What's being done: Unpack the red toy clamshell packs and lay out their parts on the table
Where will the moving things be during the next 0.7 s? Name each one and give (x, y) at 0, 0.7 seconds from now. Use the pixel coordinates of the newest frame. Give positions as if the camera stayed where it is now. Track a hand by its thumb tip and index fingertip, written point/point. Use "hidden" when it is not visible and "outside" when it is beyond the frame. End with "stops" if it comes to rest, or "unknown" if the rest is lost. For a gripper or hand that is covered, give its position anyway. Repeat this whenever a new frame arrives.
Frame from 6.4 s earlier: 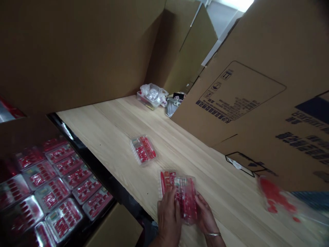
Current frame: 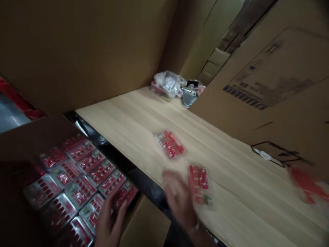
right hand: (159, 184)/(153, 178) (142, 204)/(144, 183)

